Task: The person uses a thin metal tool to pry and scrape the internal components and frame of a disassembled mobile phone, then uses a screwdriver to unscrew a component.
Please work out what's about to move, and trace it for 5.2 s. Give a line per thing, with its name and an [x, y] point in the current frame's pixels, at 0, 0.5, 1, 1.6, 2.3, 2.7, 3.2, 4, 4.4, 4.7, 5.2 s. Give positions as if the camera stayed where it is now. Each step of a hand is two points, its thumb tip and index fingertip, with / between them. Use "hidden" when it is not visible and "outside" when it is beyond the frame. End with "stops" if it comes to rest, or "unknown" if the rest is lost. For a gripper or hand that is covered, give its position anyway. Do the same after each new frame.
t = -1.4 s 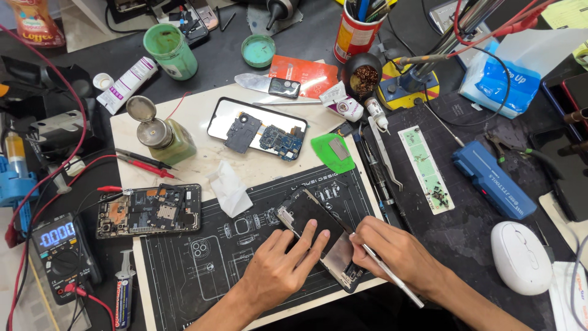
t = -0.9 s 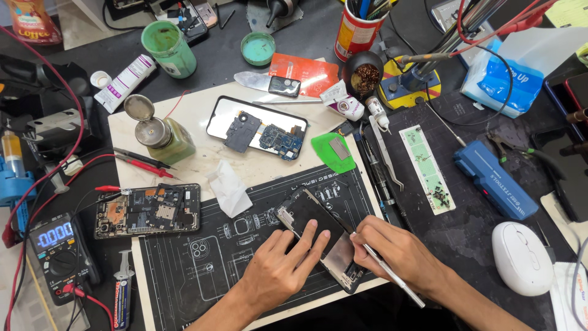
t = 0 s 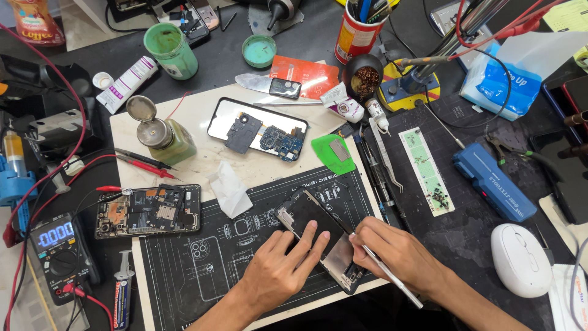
thin silver metal scraper knife: [378, 262] [375, 259] [374, 259] [373, 259] [371, 260] [368, 252] [376, 256] [372, 259] [369, 257] [371, 259] [366, 255]
right hand: [352, 251]/[359, 243] [352, 250]/[356, 240] [351, 252]/[356, 238] [350, 250]/[358, 242] [348, 246]/[359, 244] [349, 242]/[352, 230] [353, 247]/[356, 233] [350, 248]/[356, 238] stops

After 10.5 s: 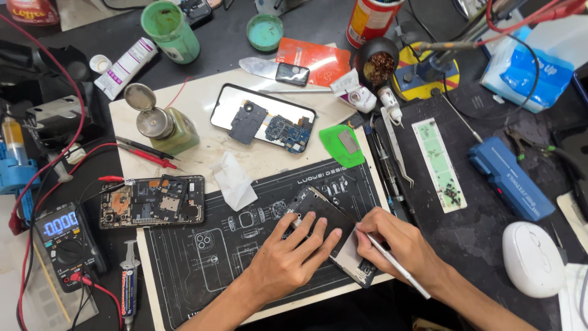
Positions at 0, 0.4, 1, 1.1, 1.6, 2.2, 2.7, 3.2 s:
thin silver metal scraper knife: [386, 255] [384, 254] [382, 254] [379, 253] [382, 253] [380, 249] [387, 237] [371, 214]
black phone frame with silver panel: [332, 236] [332, 236] [332, 237] [332, 237] [332, 236] [330, 235] [333, 242] [319, 233]
left hand: [317, 252]/[337, 229] [317, 252]/[336, 229] [315, 253]/[336, 229] [316, 253]/[336, 229] [315, 253]/[335, 228] [315, 252]/[335, 227] [321, 262]/[336, 236] [308, 263]/[320, 233]
right hand: [357, 241]/[363, 228] [356, 242]/[359, 228] [357, 242]/[359, 227] [355, 243]/[356, 228] [355, 242]/[357, 227] [354, 237]/[359, 226] [353, 227]/[352, 210] [331, 210]/[332, 208]

